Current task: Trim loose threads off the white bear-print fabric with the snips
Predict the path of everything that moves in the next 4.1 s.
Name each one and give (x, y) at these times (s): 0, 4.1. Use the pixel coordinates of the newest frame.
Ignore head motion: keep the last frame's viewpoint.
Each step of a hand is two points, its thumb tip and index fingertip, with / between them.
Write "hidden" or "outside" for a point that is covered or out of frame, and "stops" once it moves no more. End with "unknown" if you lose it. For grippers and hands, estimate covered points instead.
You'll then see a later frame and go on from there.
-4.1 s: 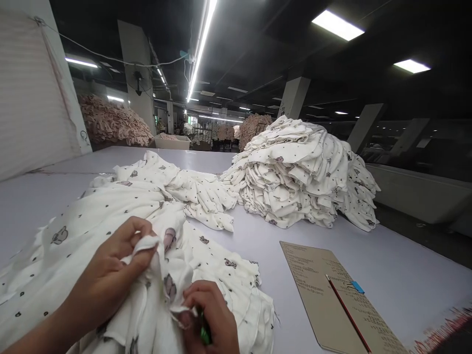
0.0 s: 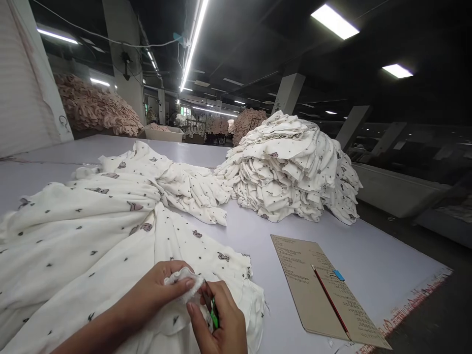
green and black thread snips: (214, 313) (216, 339)
white bear-print fabric garment: (122, 258) (105, 267)
left hand: (201, 277)/(194, 290) (175, 283)/(172, 287)
right hand: (194, 302)/(196, 298) (182, 336)/(198, 301)

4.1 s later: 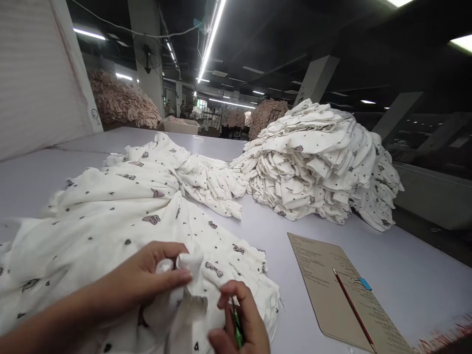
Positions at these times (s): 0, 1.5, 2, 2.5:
green and black thread snips: (236, 326) (239, 324) (233, 321) (229, 319)
left hand: (199, 269)/(195, 272) (210, 279)/(200, 289) (207, 278)/(203, 286) (207, 275)/(202, 286)
right hand: (204, 318)/(218, 287) (220, 316)/(222, 309) unknown

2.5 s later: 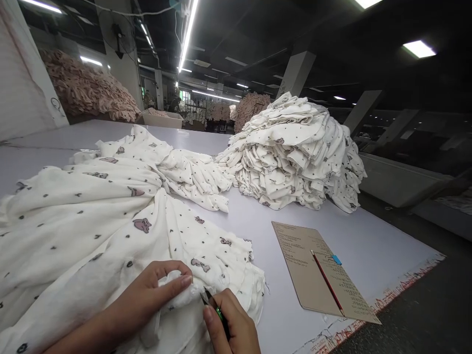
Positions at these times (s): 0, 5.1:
white bear-print fabric garment: (122, 251) (139, 249)
left hand: (192, 271)/(189, 282) (189, 303)/(208, 308)

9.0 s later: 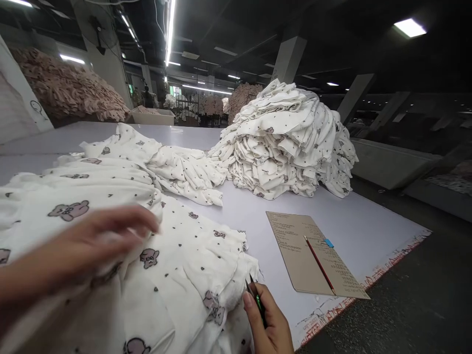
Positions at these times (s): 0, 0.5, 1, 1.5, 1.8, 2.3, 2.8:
green and black thread snips: (257, 298) (271, 294) (263, 277) (239, 273) (237, 268) (238, 270) (219, 285)
white bear-print fabric garment: (129, 270) (135, 246) (136, 224) (138, 244) (137, 242) (133, 242) (133, 242)
left hand: (158, 237)/(160, 235) (227, 269)/(222, 266) (177, 216)/(171, 244) (215, 283)/(222, 256) (202, 259)/(205, 267) (208, 261)/(204, 271) (208, 265)/(204, 274)
right hand: (243, 291)/(242, 305) (263, 286)/(256, 297) (250, 269)/(248, 254) (230, 267)/(226, 275) (225, 257)/(221, 272) (226, 263)/(226, 261) (210, 278)/(207, 284)

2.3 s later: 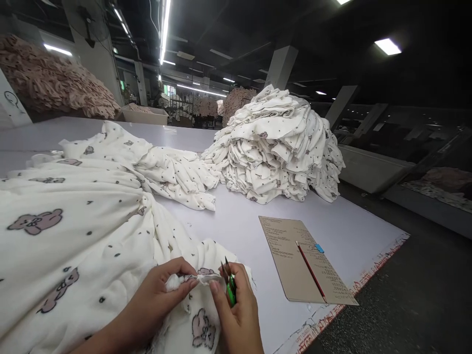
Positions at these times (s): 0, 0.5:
green and black thread snips: (230, 285) (210, 301)
right hand: (218, 278)/(217, 275) (200, 294)/(196, 300)

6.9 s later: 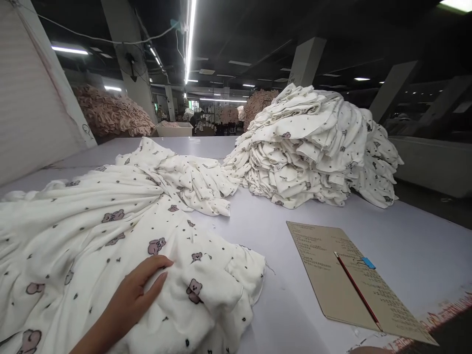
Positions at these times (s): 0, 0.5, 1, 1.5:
green and black thread snips: hidden hidden (254, 307) (206, 306)
white bear-print fabric garment: (125, 256) (125, 260) (133, 255) (121, 243)
left hand: (166, 273)/(170, 266) (237, 318)/(232, 285) (202, 265)/(197, 272) (157, 256)/(157, 261)

